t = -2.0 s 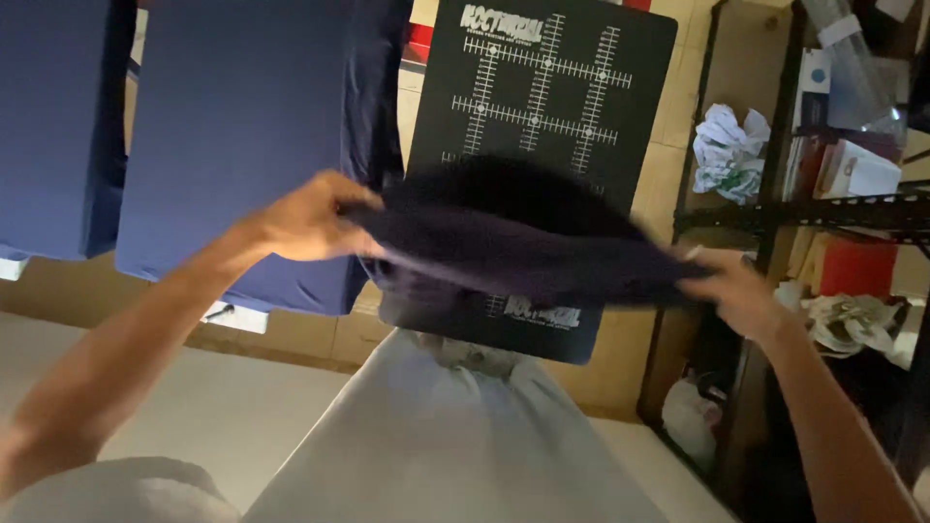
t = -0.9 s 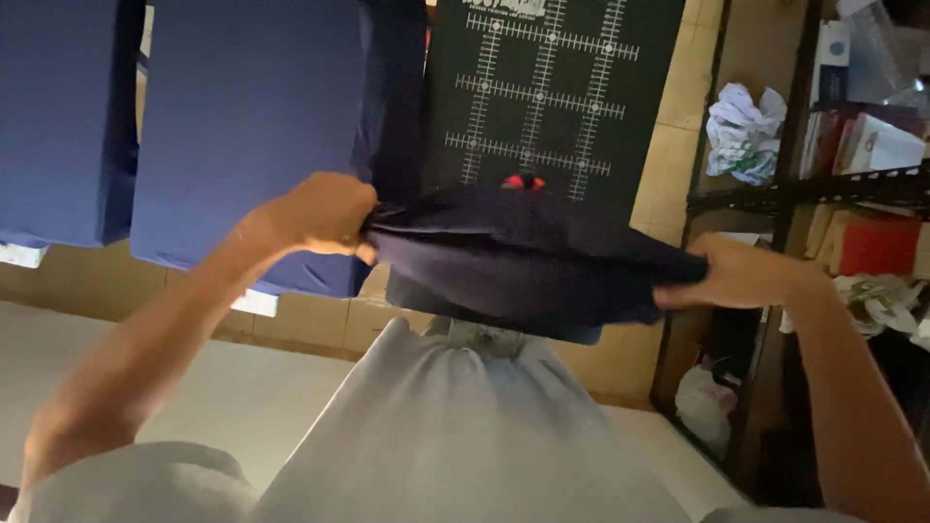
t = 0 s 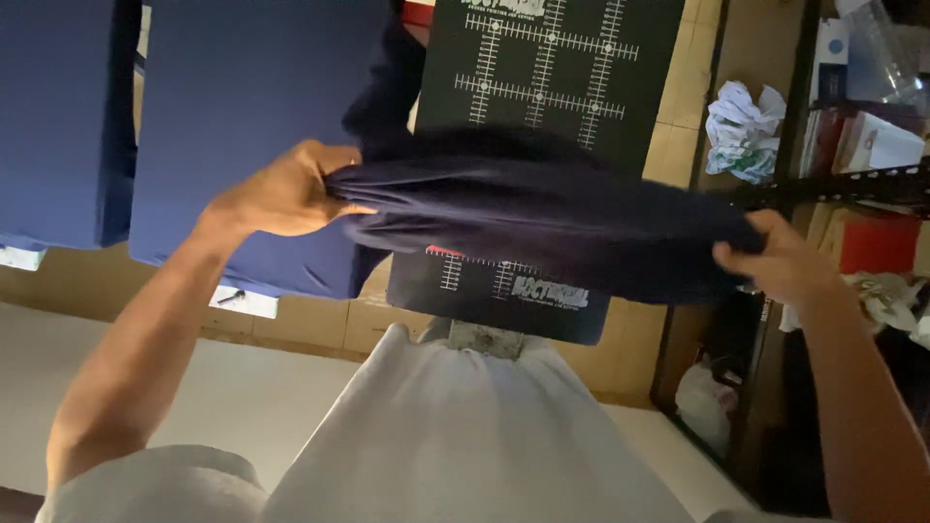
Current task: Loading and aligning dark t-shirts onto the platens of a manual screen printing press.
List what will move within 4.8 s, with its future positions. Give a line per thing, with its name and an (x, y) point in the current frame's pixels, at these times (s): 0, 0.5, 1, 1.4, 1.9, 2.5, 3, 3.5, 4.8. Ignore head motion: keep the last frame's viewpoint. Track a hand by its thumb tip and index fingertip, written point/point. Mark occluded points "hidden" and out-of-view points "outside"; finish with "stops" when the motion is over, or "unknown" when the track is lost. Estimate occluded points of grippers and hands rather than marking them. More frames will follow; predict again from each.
navy t-shirt: (538, 215) (498, 338) (490, 382) (492, 362) (499, 292) (526, 154) (527, 151) (531, 153) (537, 134)
left hand: (374, 223)/(357, 209) (369, 360)/(363, 336) (404, 353)/(396, 335) (406, 355)/(389, 347) (396, 256)/(382, 234) outside outside (391, 266)/(384, 276) (417, 209)/(406, 207)
right hand: (714, 273)/(739, 237) (634, 386)/(663, 358) (595, 387)/(600, 389) (586, 388)/(595, 382) (625, 303)/(636, 284) (674, 22)/(681, 21) (688, 5)/(690, 8) (622, 323)/(606, 327) (649, 226)/(661, 229)

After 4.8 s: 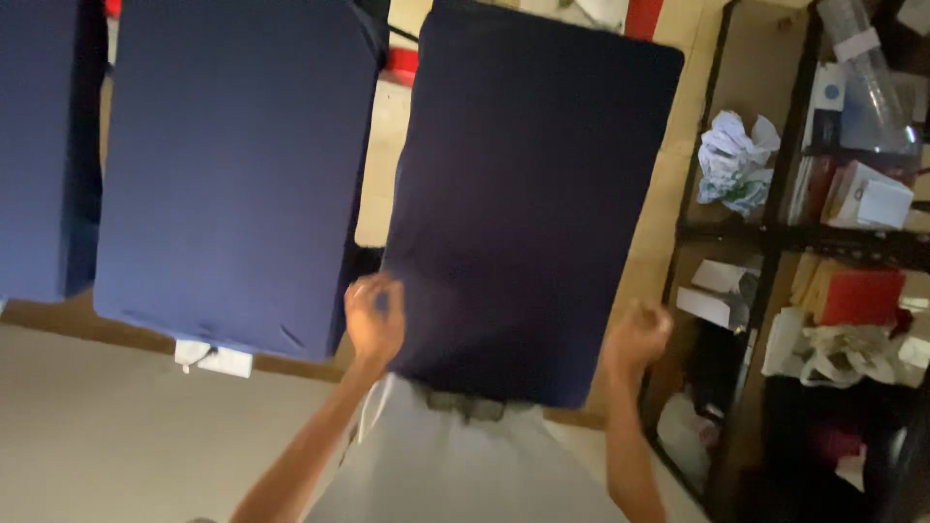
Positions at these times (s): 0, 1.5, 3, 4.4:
navy t-shirt: (523, 206) (508, 215) (512, 211) (511, 221)
left hand: (396, 284)/(384, 281) (406, 3)/outside (357, 328)/(356, 329) (423, 371)/(413, 380)
right hand: (634, 301)/(647, 304) (693, 88)/(700, 81) (594, 374)/(596, 374) (521, 402)/(535, 396)

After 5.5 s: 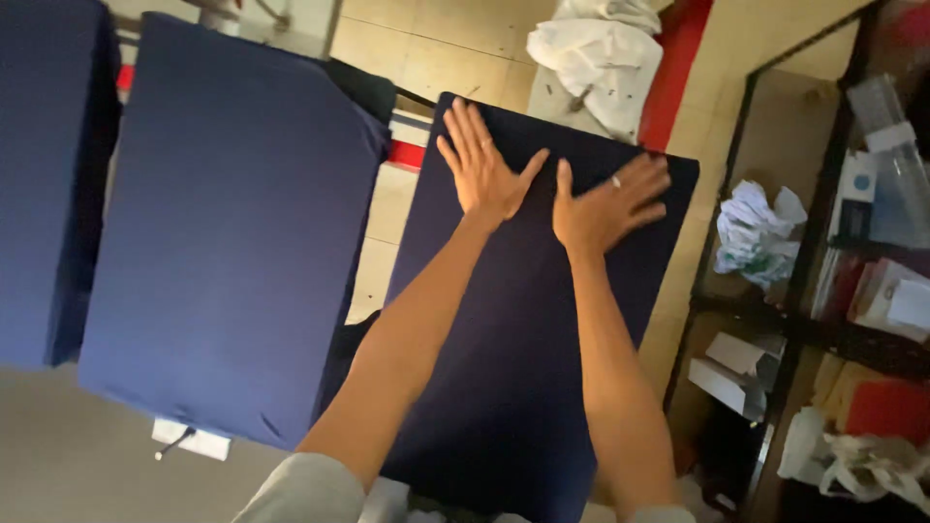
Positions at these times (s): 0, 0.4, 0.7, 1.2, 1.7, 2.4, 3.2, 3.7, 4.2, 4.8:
navy t-shirt: (235, 232) (235, 232) (235, 232) (278, 240) (273, 242) (245, 220) stops
left hand: (542, 158)/(472, 111) (447, 424)/(376, 383) (433, 373)/(365, 348) (436, 341)/(382, 320) (433, 346)/(380, 325) (426, 341)/(373, 317) (554, 354)/(509, 323) (553, 392)/(486, 386) (538, 308)/(498, 317) outside
right hand: (562, 170)/(644, 161) (529, 445)/(603, 447) (442, 318)/(463, 299) (410, 80)/(420, 78) (357, 161)/(365, 106) (502, 393)/(553, 366) (559, 368)/(584, 325) (546, 344)/(544, 300) (554, 315)/(534, 299) outside

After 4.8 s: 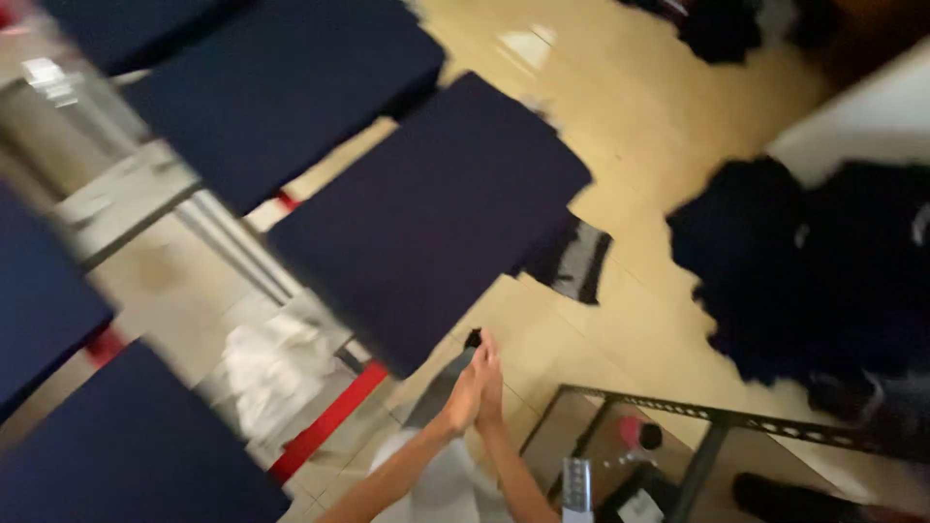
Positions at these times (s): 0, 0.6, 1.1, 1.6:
left hand: (486, 359)/(488, 341) (690, 155)/(701, 158) (613, 56)/(585, 50) outside
right hand: (486, 360)/(483, 341) (660, 190)/(649, 180) (594, 49)/(568, 61) outside

